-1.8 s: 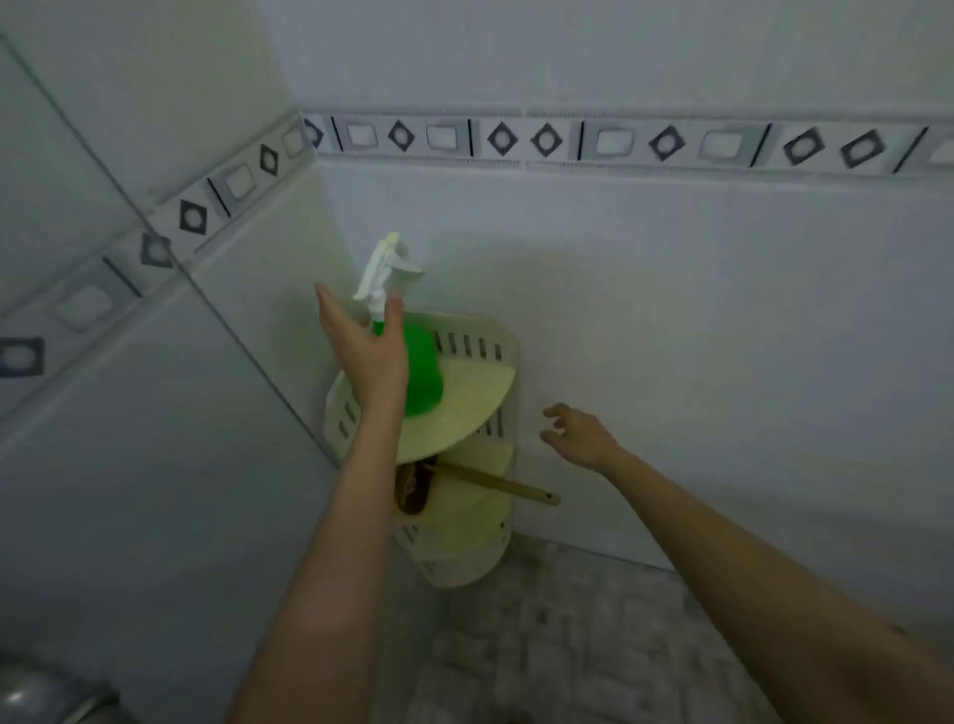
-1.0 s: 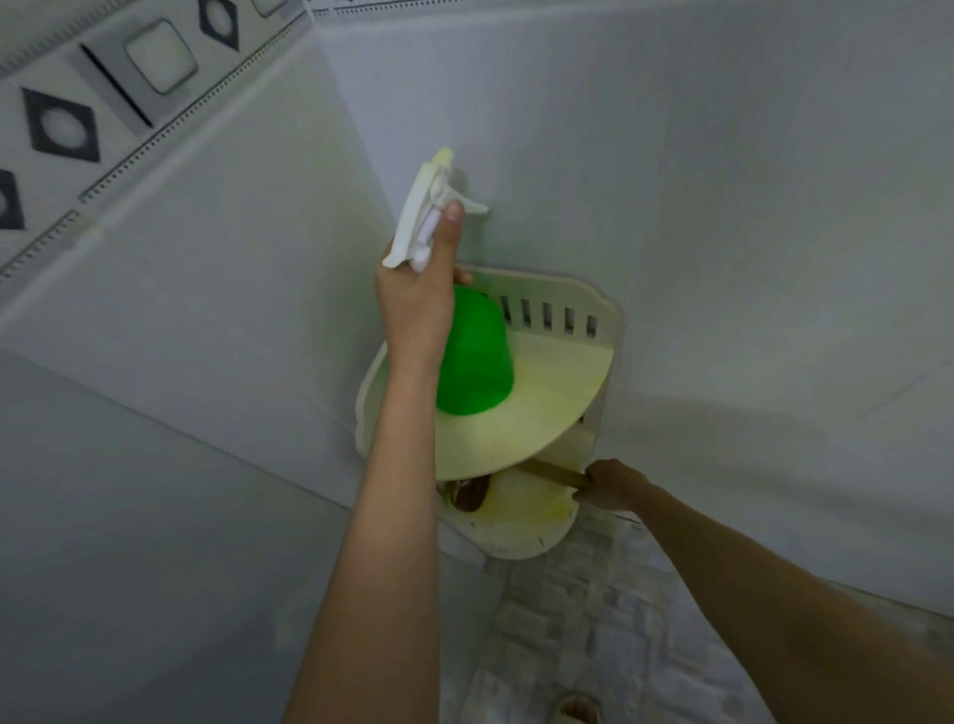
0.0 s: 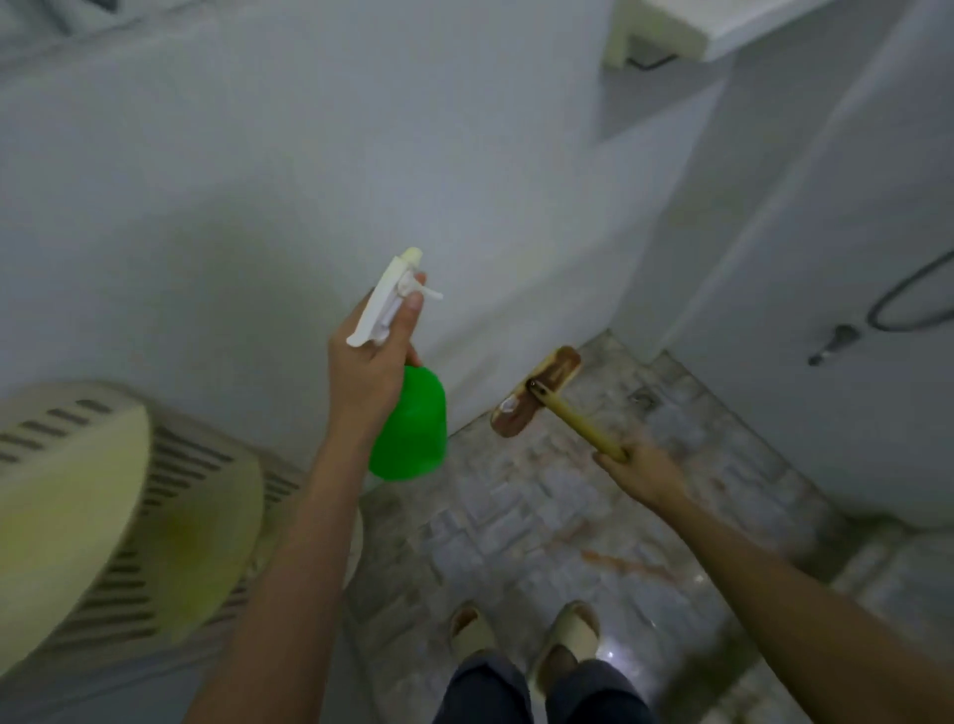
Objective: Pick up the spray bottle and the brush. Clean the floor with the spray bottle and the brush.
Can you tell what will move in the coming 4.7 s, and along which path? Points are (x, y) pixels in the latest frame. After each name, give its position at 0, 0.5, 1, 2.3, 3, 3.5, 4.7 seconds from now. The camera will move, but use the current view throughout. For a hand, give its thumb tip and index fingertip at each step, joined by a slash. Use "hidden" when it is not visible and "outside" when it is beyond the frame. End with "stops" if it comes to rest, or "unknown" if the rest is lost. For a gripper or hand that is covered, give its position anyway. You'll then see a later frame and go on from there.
green spray bottle with white trigger: (410, 413) (623, 463) (591, 505) (605, 523) (631, 528) (625, 528) (618, 528)
wooden scrub brush with yellow handle: (547, 397) (815, 437) (769, 517) (743, 551) stops
left hand: (412, 297)/(415, 284) (704, 403)/(700, 398) (672, 506)/(663, 505) (681, 520)/(658, 526) (683, 513)/(670, 524) (689, 516)/(673, 527) (698, 532)/(676, 536)
right hand: (595, 453)/(614, 470) (801, 506)/(797, 534) (747, 545)/(736, 559) (738, 574)/(732, 578) (736, 568)/(747, 555) stops

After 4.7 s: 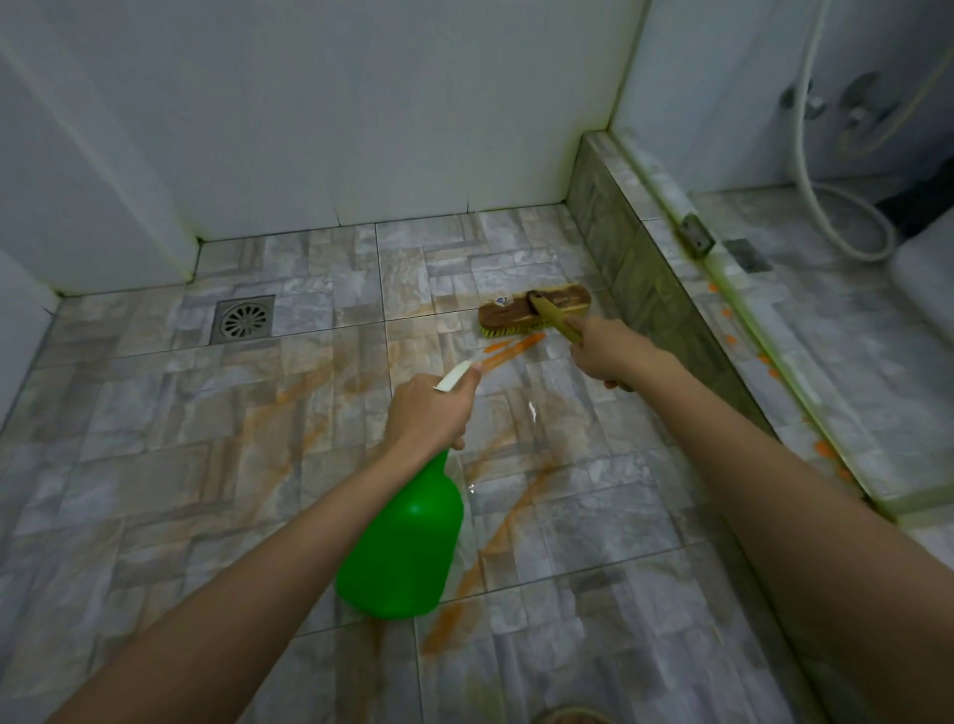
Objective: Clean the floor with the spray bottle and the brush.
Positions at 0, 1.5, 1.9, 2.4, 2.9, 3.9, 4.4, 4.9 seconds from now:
green spray bottle with white trigger: (407, 527) (368, 557) (347, 624) (320, 714) (313, 642) (352, 502) (348, 462) (341, 448)
wooden scrub brush with yellow handle: (543, 307) (527, 299) (538, 321) (541, 332) (536, 328) (483, 343) (491, 273) (501, 248)
left hand: (478, 360)/(469, 411) (460, 393)/(445, 436) (471, 449)/(444, 488) (478, 532)/(441, 580) (417, 454)/(399, 490) (379, 335)/(388, 384) (357, 291)/(380, 325) (357, 281)/(381, 314)
right hand: (581, 341)/(559, 314) (569, 322)/(547, 299) (578, 349)/(557, 327) (585, 359)/(585, 358) (579, 363)/(554, 336) (531, 360)/(494, 336) (524, 314)/(490, 264) (531, 273)/(524, 264)

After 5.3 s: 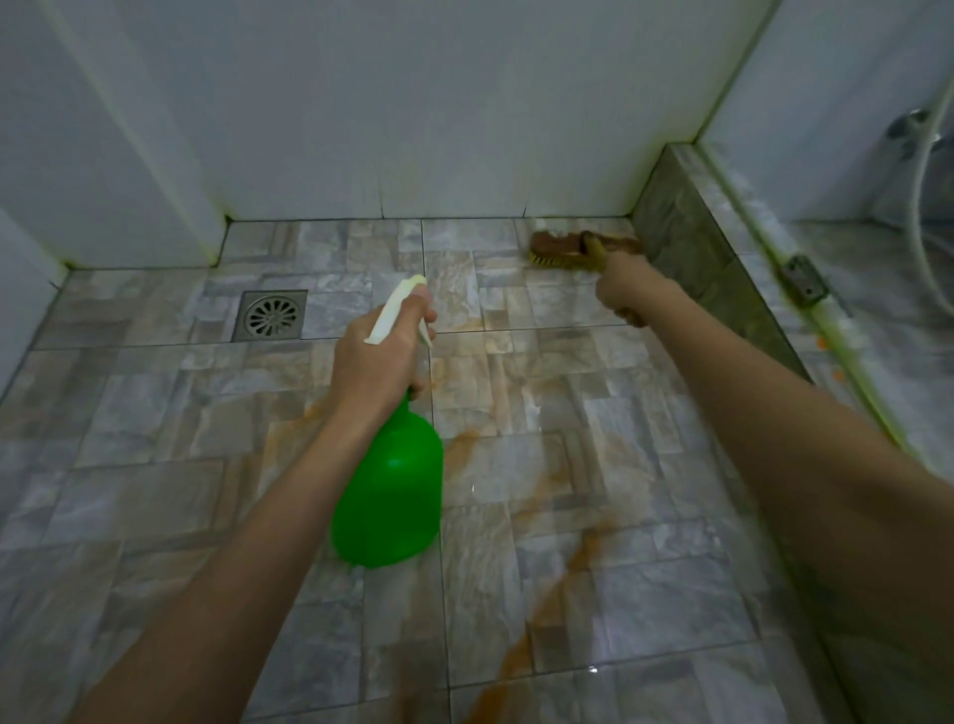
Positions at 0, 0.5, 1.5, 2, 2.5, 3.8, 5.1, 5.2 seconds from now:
green spray bottle with white trigger: (391, 478) (374, 477) (302, 509) (280, 527) (235, 553) (116, 599) outside outside
wooden scrub brush with yellow handle: (590, 246) (550, 267) (483, 239) (448, 288) (399, 252) (258, 262) (371, 271) (379, 283)
left hand: (417, 282)/(437, 321) (383, 283)/(412, 319) (311, 308)/(343, 339) (283, 330)/(319, 363) (237, 342)/(274, 381) (79, 372)/(135, 410) (249, 462)/(264, 522) (260, 479)/(270, 542)
right hand: (614, 290)/(602, 279) (591, 298)/(578, 281) (518, 269)/(488, 238) (489, 310)/(461, 274) (432, 290)/(394, 241) (290, 295)/(289, 278) (403, 302)/(371, 257) (415, 319)/(379, 267)

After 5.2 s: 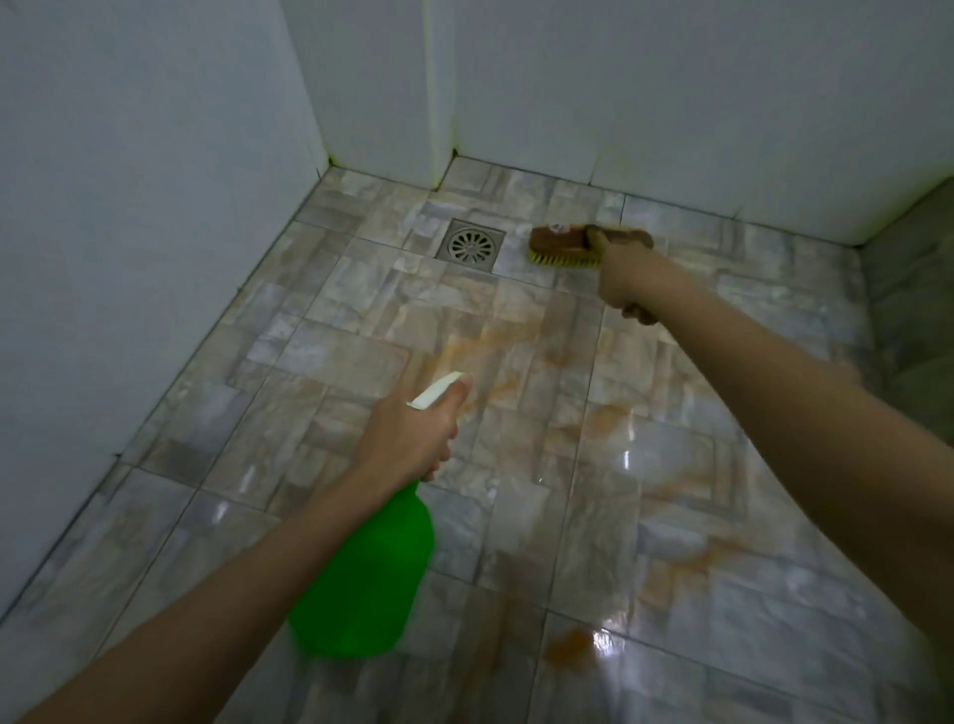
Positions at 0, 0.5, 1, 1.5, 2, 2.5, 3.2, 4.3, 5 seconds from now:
green spray bottle with white trigger: (371, 560) (336, 574) (302, 577) (277, 579) (261, 594) (315, 650) (339, 647) (466, 655) (478, 655)
wooden scrub brush with yellow handle: (595, 240) (567, 282) (533, 299) (478, 347) (445, 280) (538, 305) (575, 361) (764, 447) (820, 496)
left hand: (469, 371)/(456, 425) (430, 374)/(427, 430) (364, 366)/(383, 417) (322, 362)/(349, 410) (310, 372)/(334, 421) (414, 421)/(419, 472) (453, 420)/(454, 460) (641, 510)/(603, 563) (688, 543)/(623, 586)
right hand: (618, 283)/(597, 225) (610, 337)/(566, 267) (576, 350)/(528, 289) (533, 390)/(476, 328) (502, 327)/(440, 271) (595, 351)/(528, 294) (641, 417)/(571, 357) (824, 531)/(775, 446) (870, 588)/(838, 487)

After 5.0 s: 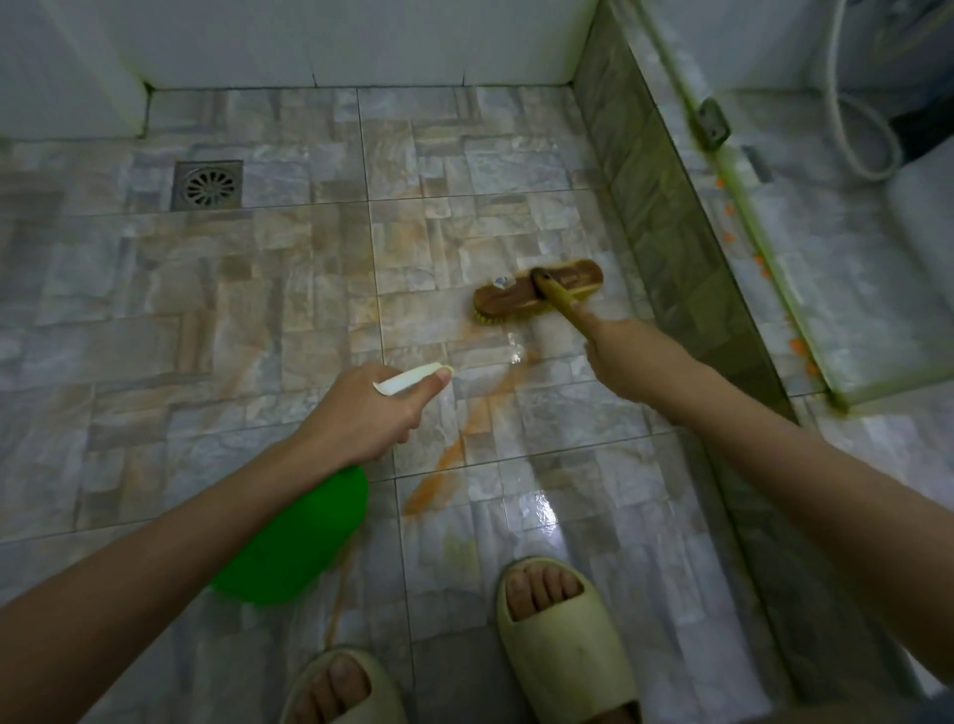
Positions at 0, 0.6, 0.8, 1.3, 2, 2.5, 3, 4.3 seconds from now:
green spray bottle with white trigger: (298, 525) (321, 481) (314, 481) (303, 487) (341, 474) (340, 465) (249, 573) (139, 628)
wooden scrub brush with yellow handle: (547, 288) (579, 357) (527, 307) (529, 319) (568, 267) (589, 284) (518, 397) (360, 440)
left hand: (444, 361)/(417, 420) (447, 317)/(443, 362) (439, 318)/(435, 361) (414, 315)/(415, 363) (457, 312)/(451, 362) (451, 309)/(448, 355) (407, 419)/(371, 478) (300, 424)/(313, 461)
right hand: (598, 340)/(553, 275) (652, 387)/(600, 340) (588, 351)/(536, 309) (592, 356)/(527, 304) (613, 319)/(569, 253) (648, 328)/(600, 274) (621, 410)/(551, 384) (464, 429)/(397, 417)

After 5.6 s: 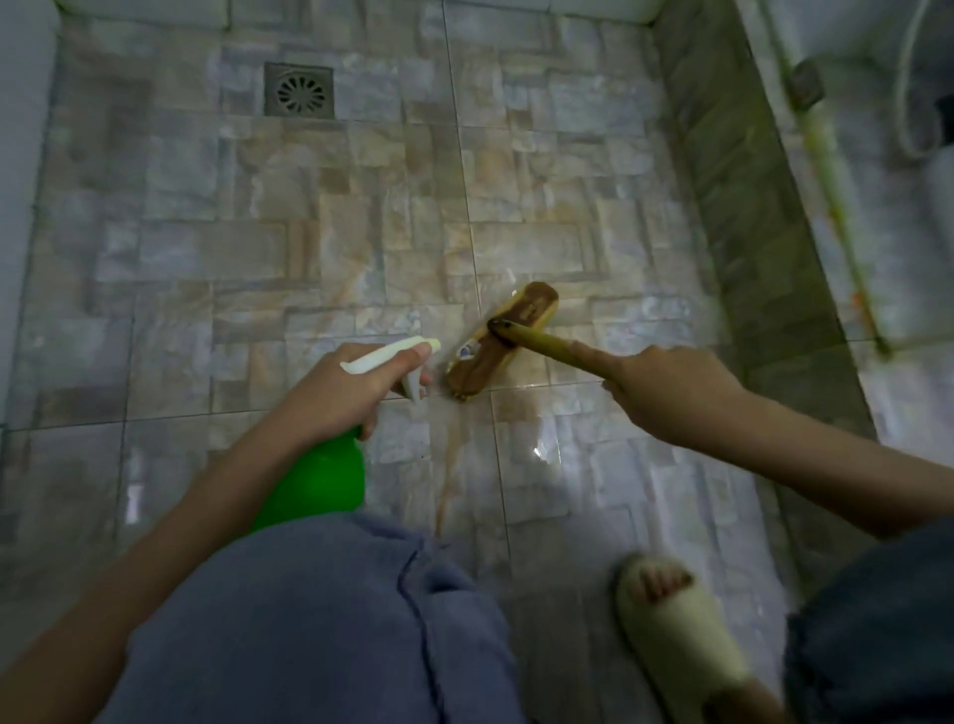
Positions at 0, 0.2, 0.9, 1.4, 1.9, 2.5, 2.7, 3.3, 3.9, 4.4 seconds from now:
green spray bottle with white trigger: (317, 481) (349, 496) outside (495, 713) outside outside outside outside outside outside
wooden scrub brush with yellow handle: (508, 333) (525, 338) (555, 364) (553, 375) (569, 395) (516, 462) (565, 509) (447, 503) (473, 497) (324, 453)
left hand: (437, 339)/(420, 399) (472, 345)/(448, 397) (526, 479)/(514, 509) (557, 510)/(525, 559) (504, 508)/(488, 565) (419, 523)/(433, 585) (383, 535)/(408, 565) (290, 576)/(338, 581) (239, 595)/(299, 593) (128, 667)/(223, 625)
right hand: (605, 372)/(560, 322) (620, 387)/(579, 327) (627, 373)/(576, 346) (636, 393)/(589, 358) (661, 422)/(616, 384) (592, 460)/(550, 465) (631, 489)/(615, 520) (543, 497)/(482, 492) (552, 495)/(493, 493) (420, 458)/(323, 432)

